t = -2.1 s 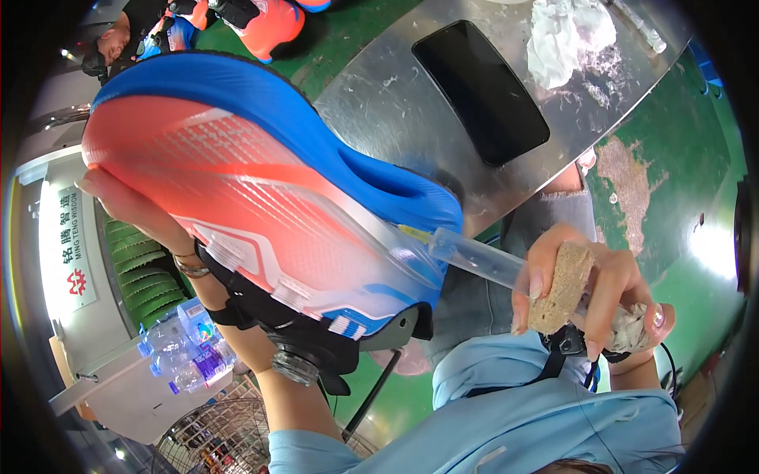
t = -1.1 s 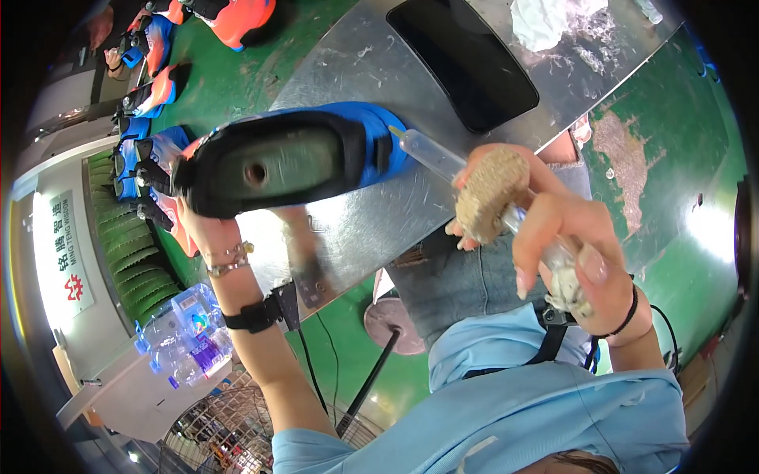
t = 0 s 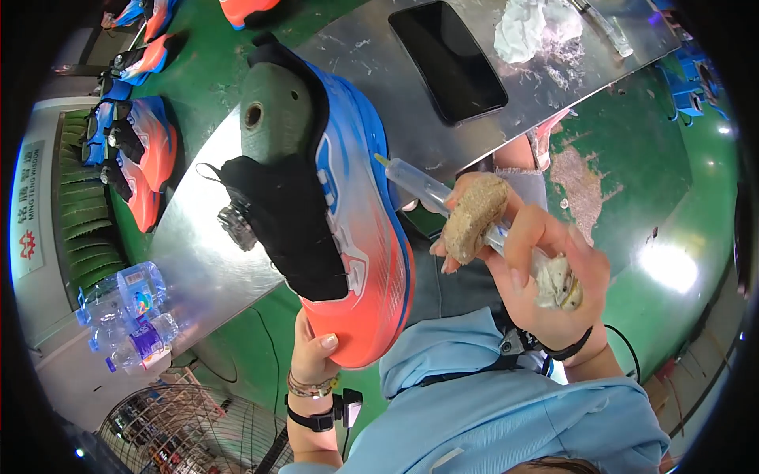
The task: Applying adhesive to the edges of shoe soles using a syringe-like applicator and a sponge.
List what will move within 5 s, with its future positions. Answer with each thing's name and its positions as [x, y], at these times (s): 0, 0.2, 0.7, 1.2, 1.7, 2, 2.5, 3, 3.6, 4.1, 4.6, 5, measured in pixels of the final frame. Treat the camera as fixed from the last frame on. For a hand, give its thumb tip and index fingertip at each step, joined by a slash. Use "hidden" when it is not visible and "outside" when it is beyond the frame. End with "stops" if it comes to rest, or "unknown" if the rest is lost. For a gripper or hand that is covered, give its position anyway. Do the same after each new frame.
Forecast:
clear syringe with yellow tip: [425, 190] [430, 210] [548, 274] [603, 246] [604, 228] [584, 226] [561, 231] [647, 193] [573, 73] [544, 49] [620, 36] [621, 40]
tan sponge block: [474, 218] [487, 239] [627, 345] [648, 317] [641, 316] [611, 337] [576, 329] [650, 269] [594, 125] [565, 90] [626, 75] [627, 78]
coral and blue sneaker: [326, 207] [327, 210] [369, 204] [439, 162] [464, 125] [453, 84] [453, 77] [308, 161] [78, 189] [99, 193] [99, 214] [99, 214]
coral and blue sneaker: [133, 190] [133, 190] [133, 190] [133, 190] [133, 190] [133, 190] [133, 190] [133, 190] [133, 190] [133, 190] [118, 193] [122, 195]
left hand: [331, 336]/[341, 299] [339, 335]/[353, 293] [398, 301]/[441, 222] [469, 214]/[483, 150] [468, 144]/[498, 102] [461, 94]/[494, 96] [467, 79]/[488, 82] [414, 248]/[419, 189] [81, 212]/[94, 192] [113, 208]/[119, 229] [129, 196]/[104, 227] [133, 195]/[112, 202]
right hand: [583, 230]/[515, 271] [595, 256]/[519, 304] [672, 385]/[635, 392] [676, 388]/[642, 385] [647, 412]/[619, 392] [604, 431]/[589, 393] [580, 435]/[559, 386] [642, 377]/[617, 335] [630, 204]/[595, 185] [606, 146]/[578, 130] [644, 126]/[619, 100] [646, 134]/[617, 113]

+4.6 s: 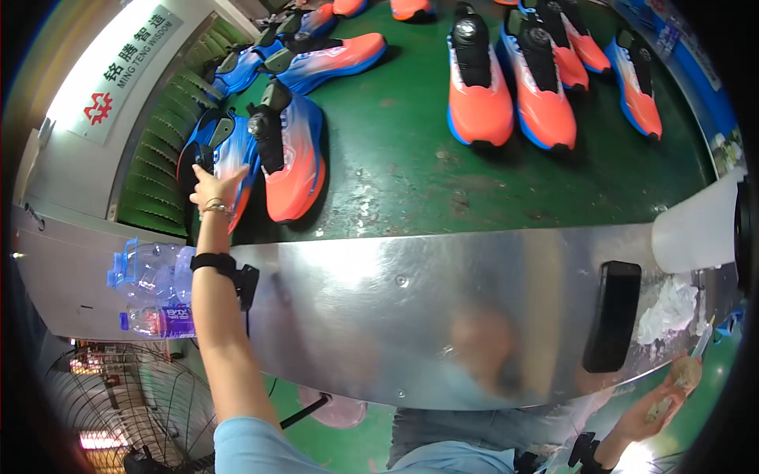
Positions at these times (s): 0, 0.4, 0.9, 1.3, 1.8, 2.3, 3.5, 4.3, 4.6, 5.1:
clear syringe with yellow tip: [700, 347] [698, 351] [687, 352] [677, 363] [678, 365] [649, 466] [606, 412] [568, 416] [571, 415] [583, 388]
tan sponge block: [684, 373] [683, 378] [676, 375] [668, 383] [668, 392] hidden [626, 457] [589, 443] [588, 438] [587, 411]
coral and blue sneaker: [231, 160] [238, 170] [206, 128] [527, 295] [490, 251] [586, 444] [618, 415] [459, 315] [437, 299] [446, 276]
left hand: [238, 167]/[191, 169] [245, 172]/[216, 157] [196, 136]/[175, 122] [455, 276]/[512, 227] [471, 129]/[467, 138] outside/[689, 393] [490, 456]/[501, 119] [311, 118]/[345, 72] [331, 109]/[361, 90] [339, 185]/[362, 177]
right hand: [669, 409]/[670, 385] [666, 418]/[663, 396] [661, 415]/[652, 397] [652, 424]/[641, 405] [664, 432]/[648, 414] unknown

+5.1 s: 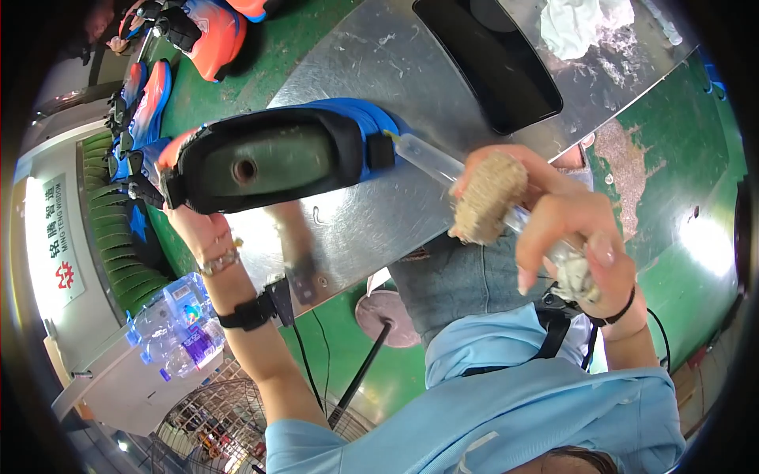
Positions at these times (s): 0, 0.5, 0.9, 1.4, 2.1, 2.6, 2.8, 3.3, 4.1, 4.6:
clear syringe with yellow tip: [434, 162] [409, 200] [455, 260] [589, 309] [635, 275] [631, 264] [618, 274] [576, 302] [690, 114] [590, 114]
tan sponge block: [489, 198] [464, 225] [516, 284] [643, 371] [669, 361] [653, 361] [627, 383] [570, 396] [682, 199] [595, 90]
coral and blue sneaker: [279, 156] [317, 230] [356, 255] [413, 262] [502, 253] [622, 338] [605, 326] outside [109, 245] [137, 237]
left hand: [170, 170]/[187, 148] [311, 350]/[317, 319] [406, 374]/[407, 303] [470, 330]/[489, 243] [507, 245]/[513, 158] [513, 197]/[523, 121] [467, 155]/[515, 133] [469, 176]/[511, 150] [123, 260]/[131, 230] [152, 230]/[155, 242]
right hand: [630, 243]/[523, 276] [591, 269]/[510, 297] [645, 317]/[551, 362] unknown

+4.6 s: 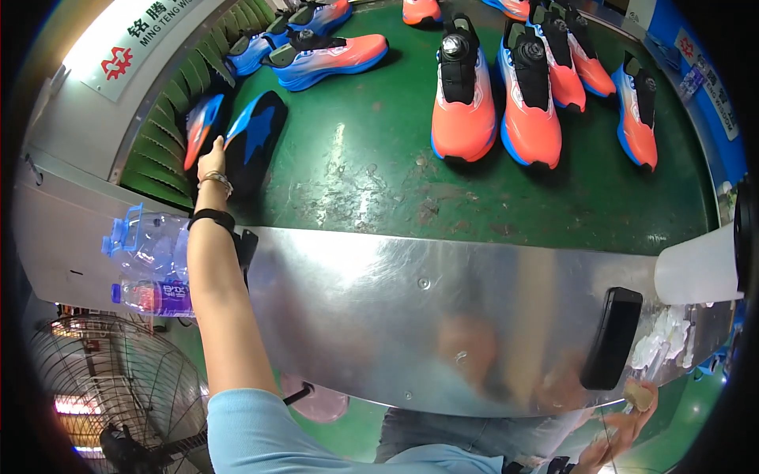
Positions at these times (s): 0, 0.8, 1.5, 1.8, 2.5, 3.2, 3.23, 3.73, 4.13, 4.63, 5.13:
clear syringe with yellow tip: [630, 403] [686, 385] [683, 394] [678, 392] hidden [648, 470] [647, 469] [621, 425] [594, 426] [585, 428] [598, 407]
tan sponge block: [639, 396] [669, 406] [667, 414] [662, 413] hidden hidden hidden [635, 455] [605, 451] [595, 450] [598, 433]
coral and blue sneaker: [253, 142] [271, 136] [479, 278] [480, 272] [589, 416] [620, 440] [624, 443] [606, 391] [550, 348] [494, 311] [432, 263]
left hand: [221, 139]/[209, 149] [287, 144]/[245, 138] [437, 303]/[473, 225] [444, 256]/[487, 200] [651, 447]/[714, 352] unknown
right hand: [606, 431]/[616, 413] [652, 424]/[648, 418] [650, 441]/[641, 428] [646, 444]/[638, 426] unknown

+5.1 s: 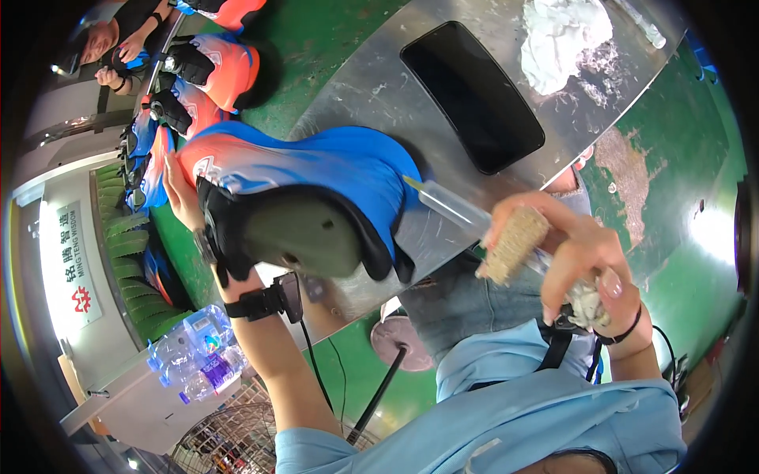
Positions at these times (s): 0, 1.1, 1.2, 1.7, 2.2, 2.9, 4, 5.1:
clear syringe with yellow tip: [457, 210] [446, 273] [455, 286] [578, 338] [624, 320] [609, 293] [698, 215] [673, 96]
tan sponge block: [512, 245] [499, 298] [507, 314] [629, 408] [657, 399] [622, 390] [682, 295] [683, 131]
coral and blue sneaker: [296, 201] [360, 270] [359, 272] [398, 284] [441, 263] [461, 242] [281, 268] [154, 250]
coral and blue sneaker: [190, 109] [190, 109] [190, 109] [190, 109] [190, 109] [190, 109] [190, 109] [181, 140]
left hand: [183, 166]/[186, 148] [397, 372]/[401, 331] [400, 372]/[409, 327] [439, 349]/[472, 268] [467, 291]/[498, 205] [468, 216]/[503, 148] [341, 305]/[370, 237] [186, 162]/[195, 152]
right hand: [630, 270]/[546, 312] [608, 332]/[517, 351] [632, 350]/[534, 376] [620, 472]/[614, 457] [620, 469]/[626, 458] outside/[589, 455] [616, 418]/[634, 342] [680, 220]/[684, 132]

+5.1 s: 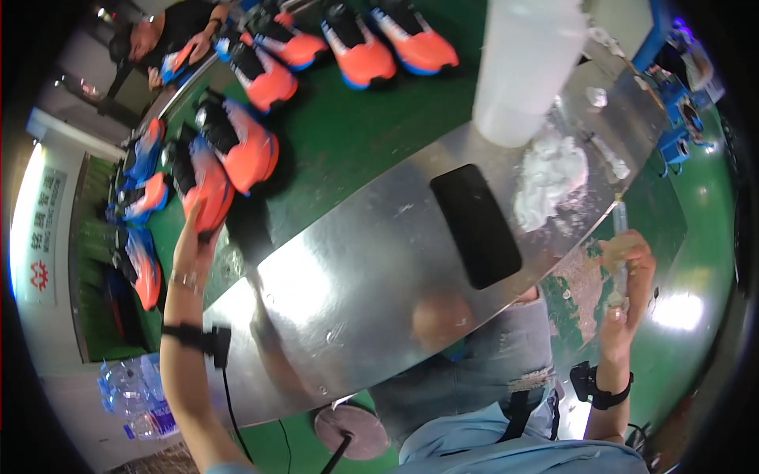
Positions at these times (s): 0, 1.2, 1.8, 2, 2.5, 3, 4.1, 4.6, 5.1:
clear syringe with yellow tip: [620, 228] [649, 324] [612, 368] [598, 370] [538, 364] [487, 349] [492, 318] [463, 315] [471, 353]
tan sponge block: [624, 250] [693, 387] [685, 404] [671, 416] [607, 406] [552, 379] [524, 338] [493, 332] [508, 368]
coral and blue sneaker: [199, 180] [420, 382] [475, 421] [453, 412] [409, 397] [338, 316] [315, 289] [336, 312] [380, 351]
left hand: [195, 204]/[204, 197] [405, 407]/[311, 220] outside/[459, 265] outside/[381, 206] [346, 468]/[245, 255] [186, 324]/[114, 158] [200, 237]/[194, 214] [269, 397]/[274, 379] [381, 444]/[386, 407]

